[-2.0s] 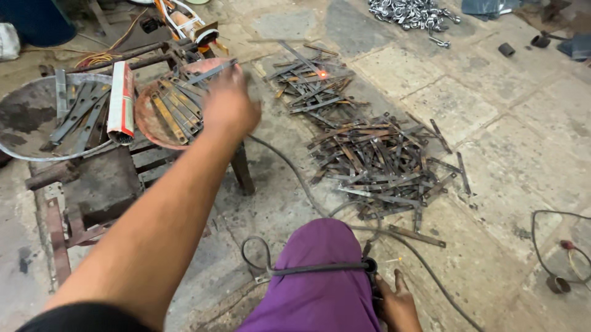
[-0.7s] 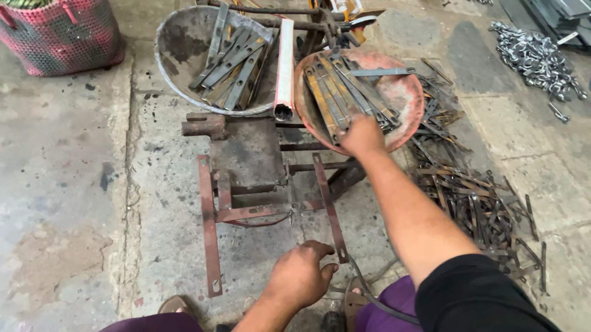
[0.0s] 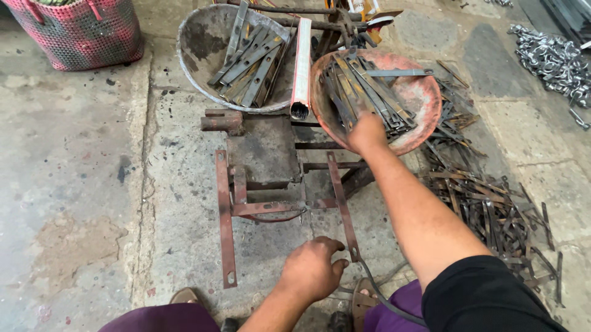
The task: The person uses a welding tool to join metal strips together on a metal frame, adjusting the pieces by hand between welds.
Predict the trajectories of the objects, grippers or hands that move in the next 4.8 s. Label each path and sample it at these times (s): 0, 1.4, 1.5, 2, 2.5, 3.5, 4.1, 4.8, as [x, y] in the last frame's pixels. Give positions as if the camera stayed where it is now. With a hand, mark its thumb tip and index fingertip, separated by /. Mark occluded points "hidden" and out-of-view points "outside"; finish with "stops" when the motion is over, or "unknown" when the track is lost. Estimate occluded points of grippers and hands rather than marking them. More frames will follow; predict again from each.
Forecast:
yellowish rusty metal strip: [347, 100] [238, 196] [209, 203] [200, 211] stops
blue-grey metal strip: [358, 100] [366, 199] [359, 201] [338, 210] [339, 211] [336, 216] stops
left hand: [344, 265]/[341, 250] [242, 233]/[230, 213] [216, 236]/[205, 219] [207, 239]/[190, 217] [216, 237]/[189, 217] [204, 227]/[186, 201] [202, 231]/[186, 205] [208, 232]/[189, 207]
right hand: [354, 125]/[357, 101] [366, 239]/[375, 191] [351, 226]/[375, 184] [336, 229]/[357, 189] [334, 225]/[353, 189] [332, 231]/[350, 192] stops

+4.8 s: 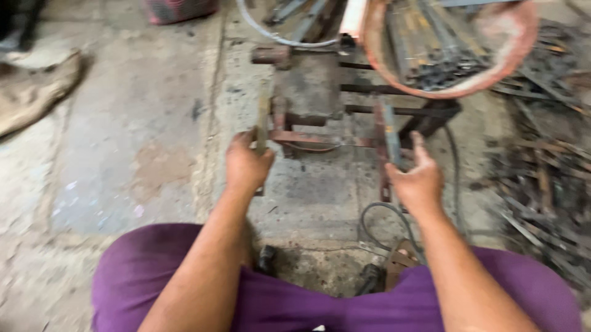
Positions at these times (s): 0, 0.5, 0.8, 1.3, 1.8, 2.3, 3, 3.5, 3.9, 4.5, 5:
yellowish rusty metal strip: [262, 134] [261, 142] [261, 137] [261, 139] [255, 101] [242, 86] [204, 159] [255, 136] stops
left hand: [269, 150]/[255, 127] [260, 144]/[241, 125] [267, 153]/[251, 129] [267, 151]/[253, 130] [259, 111]/[243, 102] [272, 100]/[238, 98] [222, 171]/[209, 168] [264, 138]/[245, 121] [264, 142]/[249, 121] stops
right hand: [387, 165]/[416, 127] [382, 166]/[414, 133] [377, 163]/[408, 130] [380, 165]/[410, 133] [381, 161]/[410, 131] [386, 155]/[417, 127] [385, 163]/[417, 132] [384, 161]/[413, 130] [381, 160]/[408, 130] [379, 161]/[406, 133] [378, 161]/[403, 132]

